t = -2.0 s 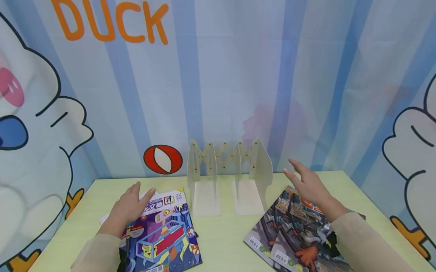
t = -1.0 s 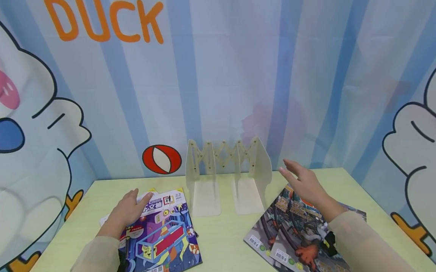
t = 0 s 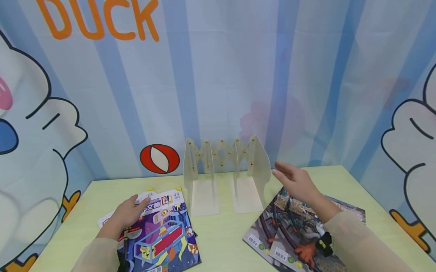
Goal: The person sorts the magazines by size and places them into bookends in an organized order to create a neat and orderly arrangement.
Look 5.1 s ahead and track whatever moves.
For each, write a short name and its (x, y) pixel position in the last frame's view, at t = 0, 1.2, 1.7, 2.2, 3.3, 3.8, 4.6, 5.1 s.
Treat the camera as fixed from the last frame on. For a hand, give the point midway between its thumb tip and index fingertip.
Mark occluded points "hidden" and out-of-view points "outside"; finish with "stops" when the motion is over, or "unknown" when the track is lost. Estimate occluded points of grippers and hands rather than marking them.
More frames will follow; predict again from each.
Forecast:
left hand: (148, 192) (138, 189) unknown

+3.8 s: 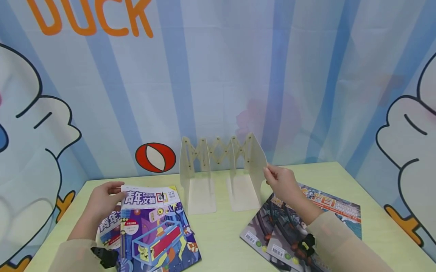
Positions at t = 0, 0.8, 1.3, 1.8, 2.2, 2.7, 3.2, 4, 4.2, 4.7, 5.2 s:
purple illustrated magazine with yellow back cover: (156, 230) (156, 230) (156, 229) (157, 229) (158, 228) (158, 227) (159, 227) (160, 225) stops
left hand: (132, 184) (134, 183) (134, 184) (135, 182) (136, 182) (137, 180) (139, 178) stops

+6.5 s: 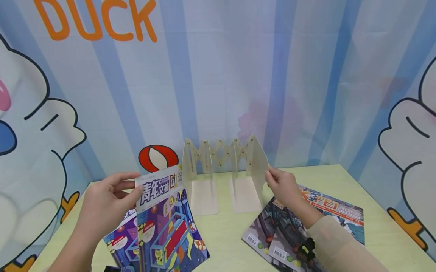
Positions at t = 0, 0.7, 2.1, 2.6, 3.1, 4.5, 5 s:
purple illustrated magazine with yellow back cover: (168, 220) (169, 218) (171, 212) (178, 208) (183, 204) (188, 196) (187, 190)
left hand: (146, 177) (147, 175) (145, 173) (154, 171) (158, 168) (165, 161) (166, 157)

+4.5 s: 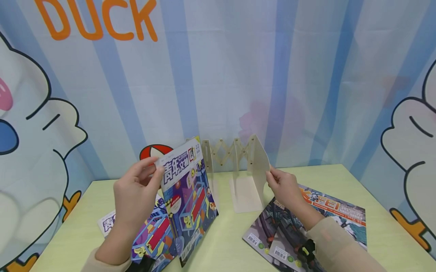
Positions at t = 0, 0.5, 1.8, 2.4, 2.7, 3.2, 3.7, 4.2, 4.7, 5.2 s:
purple illustrated magazine with yellow back cover: (189, 196) (188, 190) (193, 179) (199, 177) (206, 176) (213, 177) (214, 175) stops
left hand: (165, 161) (167, 156) (173, 150) (186, 154) (197, 157) (213, 161) (218, 161) (219, 160) stops

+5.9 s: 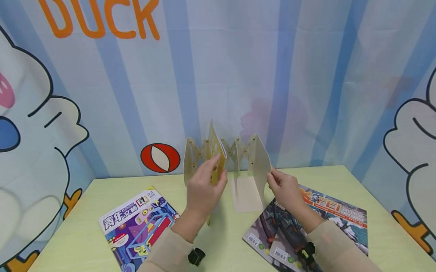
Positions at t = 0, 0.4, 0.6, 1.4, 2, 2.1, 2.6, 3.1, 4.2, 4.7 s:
left hand: (222, 161) (224, 162) (223, 163) (219, 167) (214, 169) (214, 170) (210, 171) (207, 173) (198, 176) (191, 178)

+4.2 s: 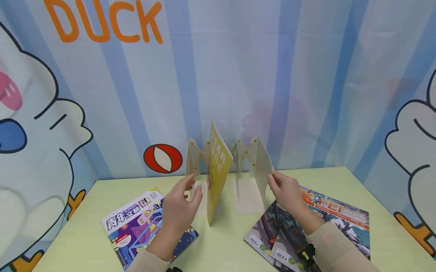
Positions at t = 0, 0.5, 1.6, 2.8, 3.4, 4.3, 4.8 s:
left hand: (200, 177) (193, 179) (181, 183) (170, 189) (163, 193) (151, 197) (144, 199)

